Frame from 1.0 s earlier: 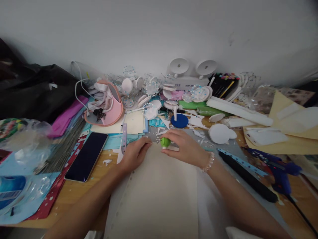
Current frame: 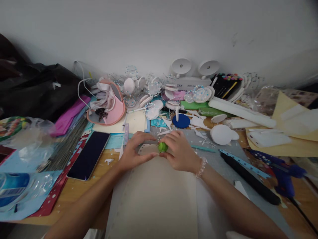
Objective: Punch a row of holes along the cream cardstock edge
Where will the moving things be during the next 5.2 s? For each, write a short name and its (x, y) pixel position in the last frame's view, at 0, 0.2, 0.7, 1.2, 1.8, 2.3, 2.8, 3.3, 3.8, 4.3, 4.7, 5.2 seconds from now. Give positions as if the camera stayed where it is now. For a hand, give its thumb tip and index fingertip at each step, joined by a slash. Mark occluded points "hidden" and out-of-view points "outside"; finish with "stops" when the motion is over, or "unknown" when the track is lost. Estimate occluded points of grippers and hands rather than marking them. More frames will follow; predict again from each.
small green craft punch: (162, 147) (162, 148) (160, 150) (160, 149) (161, 147) (163, 144) (167, 142) (179, 137) (175, 144) (179, 138) (181, 135) (168, 147)
left hand: (157, 154)/(157, 141) (161, 163)/(160, 142) (162, 161)/(159, 145) (161, 159)/(159, 145) (152, 141)/(157, 142) (155, 146)/(159, 143) (157, 151)/(157, 155) (158, 152)/(163, 150) (158, 152)/(165, 151) (158, 152)/(163, 151) (157, 151)/(160, 151) (156, 149)/(158, 150)
right hand: (160, 153)/(160, 146) (159, 155)/(160, 148) (159, 156)/(159, 149) (159, 155)/(159, 149) (157, 156)/(158, 146) (161, 151)/(160, 145) (165, 150)/(162, 140) (173, 141)/(169, 137) (166, 146)/(165, 150) (169, 138)/(169, 137) (170, 135)/(171, 134) (167, 155)/(163, 142)

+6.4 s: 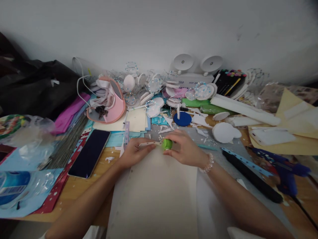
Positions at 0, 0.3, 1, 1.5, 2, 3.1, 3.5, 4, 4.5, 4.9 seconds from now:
small green craft punch: (167, 144) (166, 145) (165, 149) (162, 150) (163, 146) (176, 143) (176, 143) (181, 138) (169, 154) (186, 140)
cream cardstock sheet: (157, 193) (155, 198) (155, 198) (155, 198) (155, 199) (155, 199) (156, 200) (155, 205) (161, 222) (155, 209)
left hand: (155, 145)/(158, 146) (158, 149)/(160, 137) (165, 158)/(158, 149) (162, 159)/(156, 150) (156, 152)/(154, 151) (159, 152)/(153, 156) (158, 153)/(153, 156) (152, 163)/(152, 165) (143, 207)/(157, 196) (132, 172)/(139, 164)
right hand: (163, 152)/(164, 144) (163, 152)/(164, 145) (167, 152)/(166, 150) (164, 153)/(163, 150) (160, 155)/(161, 146) (167, 146)/(164, 146) (167, 146)/(166, 149) (169, 136)/(171, 142) (163, 155)/(153, 155) (183, 144)/(177, 133)

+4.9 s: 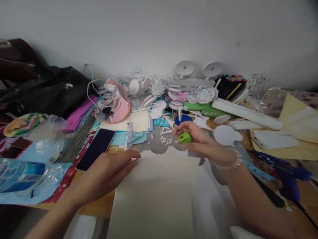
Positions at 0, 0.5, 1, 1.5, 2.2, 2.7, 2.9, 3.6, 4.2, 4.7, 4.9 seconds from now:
small green craft punch: (185, 138) (174, 155) (170, 157) (166, 148) (165, 148) (164, 149) (163, 149) (162, 152) (161, 151) (164, 149) (165, 149)
cream cardstock sheet: (154, 200) (156, 198) (157, 198) (155, 194) stops
left hand: (134, 165)/(141, 159) (152, 157)/(151, 160) (154, 159)/(158, 163) (153, 148)/(153, 154) (152, 149)/(154, 153) (152, 149)/(154, 154) (152, 150)/(154, 154) (163, 159)/(156, 150) (162, 157)/(157, 150) (159, 155)/(162, 145) (156, 152)/(161, 143)
right hand: (181, 142)/(176, 132) (177, 163)/(169, 156) (170, 169)/(166, 153) (165, 158)/(158, 142) (163, 158)/(160, 144) (162, 160)/(159, 147) (161, 159)/(158, 148) (161, 157)/(163, 152) (164, 154)/(164, 152) (162, 158)/(164, 151) (163, 158)/(163, 150)

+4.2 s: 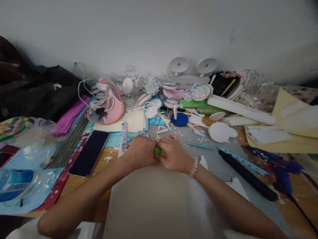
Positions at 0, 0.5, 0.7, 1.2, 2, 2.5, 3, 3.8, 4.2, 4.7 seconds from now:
small green craft punch: (157, 152) (160, 150) (160, 149) (160, 151) (154, 166) (152, 160) (154, 153) (155, 156) stops
cream cardstock sheet: (149, 196) (150, 197) (150, 198) (151, 197) (150, 202) (149, 203) (149, 191) (149, 194) stops
teal tweezers: (200, 146) (200, 146) (200, 146) (200, 146) hidden hidden (194, 142) (185, 127) (179, 130) (172, 137)
left hand: (157, 158)/(153, 151) (154, 156)/(157, 146) (151, 153)/(157, 144) (151, 154)/(150, 157) (155, 174)/(154, 163) (152, 164)/(153, 158) (155, 158)/(155, 150) (155, 161)/(157, 151) stops
right hand: (159, 155)/(160, 153) (158, 159)/(159, 152) (158, 159)/(158, 151) (160, 161)/(161, 150) (162, 158)/(165, 162) (178, 155)/(177, 152) (200, 142)/(194, 143) (181, 129)/(179, 129) (174, 132)/(174, 133) (163, 145)/(164, 143)

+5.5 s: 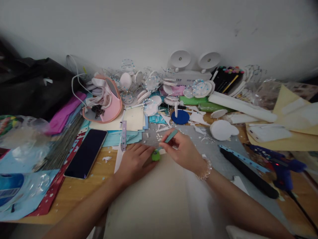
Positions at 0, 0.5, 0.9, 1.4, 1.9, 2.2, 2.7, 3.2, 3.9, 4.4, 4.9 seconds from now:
teal tweezers: (170, 137) (179, 129) (177, 127) (176, 126) (176, 125) stops
left hand: (156, 161)/(156, 150) (158, 163)/(158, 151) (158, 164)/(159, 152) (157, 164)/(160, 152) (157, 165)/(159, 153) (157, 165)/(159, 153) (157, 165)/(159, 153) (157, 165)/(159, 153) (157, 165)/(159, 154) (157, 165)/(159, 153) (157, 167)/(158, 154)
right hand: (162, 143)/(163, 142) (171, 128)/(175, 128) (173, 125)/(177, 125) (174, 124)/(176, 125) (175, 122)/(173, 122) (176, 122)/(172, 122) (177, 121)/(172, 121) (177, 121)/(172, 123) (177, 121)/(172, 123) (176, 122)/(172, 120) (178, 122)/(170, 120)

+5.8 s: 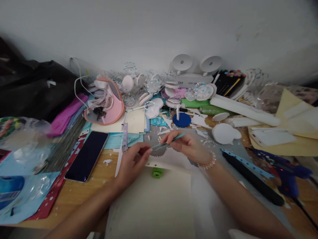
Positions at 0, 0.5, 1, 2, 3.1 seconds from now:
teal tweezers: (170, 141) (177, 131) (163, 153) (173, 139) (179, 135)
left hand: (149, 152)/(150, 148) (149, 152)/(150, 150) (152, 154)/(152, 155) (153, 159)/(156, 157) (154, 161)/(158, 157)
right hand: (172, 143)/(169, 144) (173, 134)/(169, 137) (159, 155)/(155, 153) (169, 140)/(168, 141) (173, 135)/(174, 140)

